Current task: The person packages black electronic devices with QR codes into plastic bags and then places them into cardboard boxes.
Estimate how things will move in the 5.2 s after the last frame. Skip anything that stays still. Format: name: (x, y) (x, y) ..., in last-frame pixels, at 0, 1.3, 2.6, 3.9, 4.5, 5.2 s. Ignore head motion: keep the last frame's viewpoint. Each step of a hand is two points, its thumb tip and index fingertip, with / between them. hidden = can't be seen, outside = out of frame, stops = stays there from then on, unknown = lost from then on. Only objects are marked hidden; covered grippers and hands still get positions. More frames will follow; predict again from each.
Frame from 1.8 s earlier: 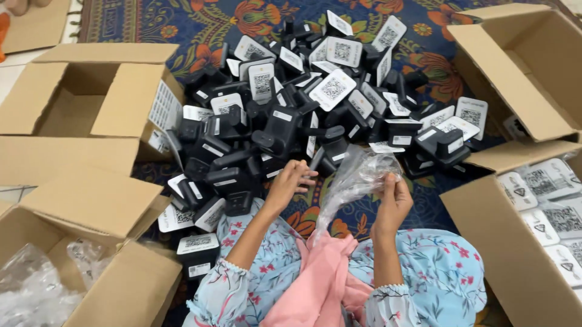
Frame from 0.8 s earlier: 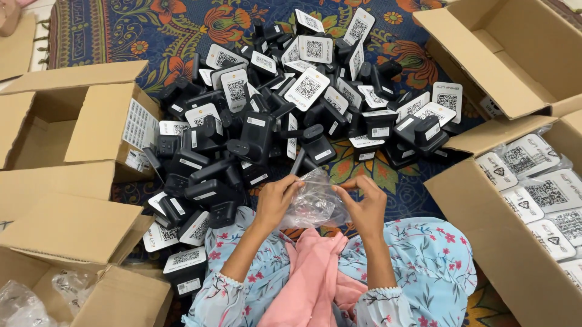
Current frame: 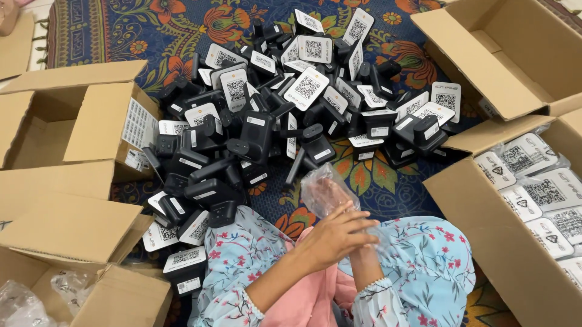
clear plastic bag: (329, 193) (302, 194) (283, 206) (327, 188) (323, 208) (315, 198)
black device with white QR code plate: (299, 166) (299, 166) (323, 184) (326, 190) (319, 218) (309, 213)
left hand: (357, 245)/(377, 239) (352, 220)/(338, 189) (269, 195)/(285, 177) (340, 217)/(349, 190) (309, 202)/(320, 177) (285, 180)/(280, 149)
right hand: (338, 187)/(317, 176) (350, 188)/(323, 190) (341, 191)/(339, 189) (347, 201)/(350, 193) (333, 203)/(331, 196) (363, 188)/(377, 169)

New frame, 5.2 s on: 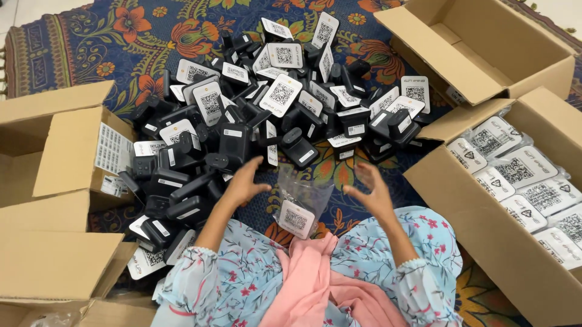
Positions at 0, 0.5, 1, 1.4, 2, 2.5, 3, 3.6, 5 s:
clear plastic bag: (300, 202) (300, 215) (300, 214) (308, 220) (311, 193) (402, 171) (483, 183) (471, 171) hidden
black device with white QR code plate: (296, 218) (298, 223) (298, 221) (306, 224) (311, 192) (400, 172) (482, 183) (472, 171) hidden
left hand: (268, 187)/(260, 157) (296, 191)/(298, 193) (296, 190)/(293, 181) (308, 221)/(318, 204) (297, 186)/(292, 186) (378, 184)/(376, 159) (456, 175)/(460, 168) (418, 172)/(427, 153) (35, 272)/(33, 273)
right hand: (345, 188)/(356, 167) (315, 200)/(314, 195) (310, 194)/(309, 188) (311, 200)/(309, 198) (332, 192)/(331, 198) (401, 186)/(422, 157) (478, 193)/(509, 177) (459, 169)/(483, 154) outside/(74, 311)

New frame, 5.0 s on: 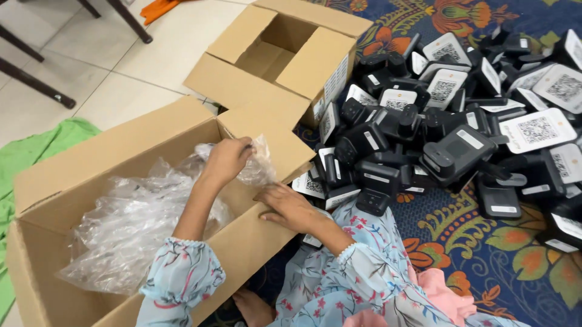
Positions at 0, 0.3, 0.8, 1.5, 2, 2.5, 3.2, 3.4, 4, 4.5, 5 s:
clear plastic bag: (255, 163) (366, 169) (497, 235) (491, 246) (548, 270) (516, 258) (486, 246) (489, 249) (486, 250) (458, 246) (446, 256)
black device with white QR code plate: (579, 237) (579, 237) (579, 237) (579, 237) (579, 237) (579, 237) (579, 237) (579, 237) (540, 233) (515, 271) (529, 283)
left hand: (253, 153)/(250, 152) (361, 150)/(363, 149) (485, 228)/(498, 224) (528, 311)/(574, 318) outside (495, 191)/(491, 189) (512, 279)/(538, 259) (500, 249)/(514, 249) (489, 236)/(511, 224) (467, 232)/(494, 229) (472, 235)/(501, 238)
right hand: (261, 218)/(260, 200) (386, 193)/(389, 177) (529, 261)/(560, 263) (519, 270)/(502, 245) (566, 291)/(545, 257) outside/(555, 250) (581, 292)/(528, 254) (562, 270)/(524, 262) (544, 233)/(562, 252) (528, 282)/(521, 276) (546, 314)/(529, 290)

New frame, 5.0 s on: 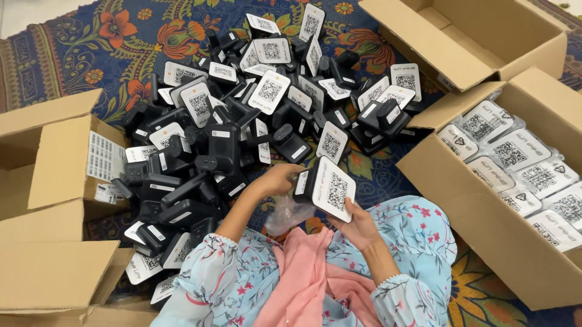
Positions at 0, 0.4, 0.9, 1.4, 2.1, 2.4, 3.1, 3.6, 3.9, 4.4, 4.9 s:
clear plastic bag: (287, 213) (284, 204) (304, 205) (299, 197) (303, 190) (299, 188) (300, 200) (310, 210) (312, 191) (473, 173) (519, 196)
black device with white QR code plate: (329, 189) (317, 195) (305, 205) (287, 205) (296, 208) (295, 209) (298, 211) (308, 212) (312, 190) (473, 174) (519, 197)
left hand: (288, 186)/(306, 172) (285, 181)/(302, 160) (332, 216)/(346, 193) (305, 203)/(316, 178) (274, 166)/(272, 141) (289, 182)/(286, 169) (296, 179)/(293, 172) (311, 207)/(305, 194) (304, 186)/(296, 182) (433, 176)/(428, 151) (472, 187)/(486, 171)
right hand: (349, 199)/(337, 192) (334, 204)/(329, 194) (326, 215)/(325, 206) (305, 210)/(303, 199) (338, 157)/(345, 148) (317, 196)/(326, 177) (310, 187)/(309, 178) (319, 188)/(320, 193) (330, 191)/(328, 198) (461, 186)/(489, 150) (506, 203)/(539, 183)

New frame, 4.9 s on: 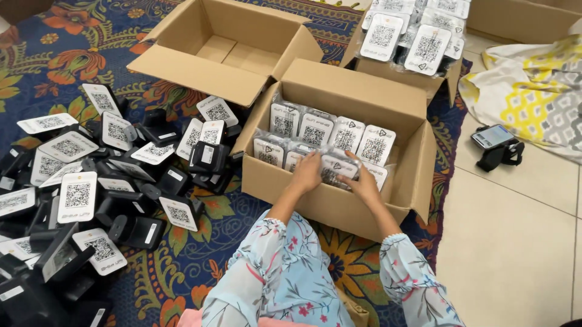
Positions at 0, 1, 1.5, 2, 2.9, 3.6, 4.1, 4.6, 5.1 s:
clear plastic bag: (339, 170) (344, 189) stops
black device with white QR code plate: (339, 171) (344, 189) stops
clear plastic bag: hidden hidden hidden outside outside outside (151, 290) (119, 314) (117, 322)
left hand: (316, 175)/(318, 156) (215, 212)/(209, 189) outside outside outside (114, 287)/(130, 285) (128, 298)/(142, 285) (63, 315)/(64, 303) (110, 298)/(77, 293)
right hand: (337, 179)/(347, 151) (216, 211)/(209, 195) outside outside outside (134, 303)/(107, 324) (147, 265)/(99, 269) (128, 308)/(98, 288) (157, 275)/(145, 269)

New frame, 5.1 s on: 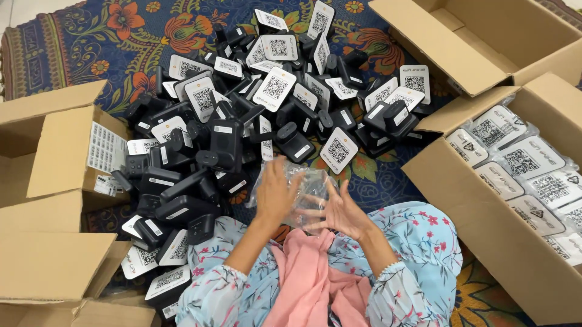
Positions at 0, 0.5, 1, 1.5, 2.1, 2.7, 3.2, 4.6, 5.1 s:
clear plastic bag: (296, 193) (282, 195) (280, 206) (297, 196) (293, 212) (314, 199) (308, 187) (307, 213) (303, 206)
black device with white QR code plate: (338, 151) (338, 151) (339, 149) (350, 155) (328, 194) (309, 199) (289, 211) (300, 213) (300, 214)
left hand: (301, 174)/(282, 157) (316, 212)/(318, 201) (291, 200)/(295, 191) (292, 198)/(297, 175) (298, 192)/(304, 170) (332, 217)/(341, 185) (309, 193)/(307, 178) (278, 202)/(264, 175) (288, 189)/(293, 188)
right hand: (347, 180)/(322, 171) (336, 179)/(320, 179) (336, 155)/(344, 144) (374, 150)/(368, 159) (356, 196)/(347, 196) (337, 205)/(337, 194) (314, 195)/(313, 189) (342, 193)/(341, 178) (325, 192)/(319, 185)

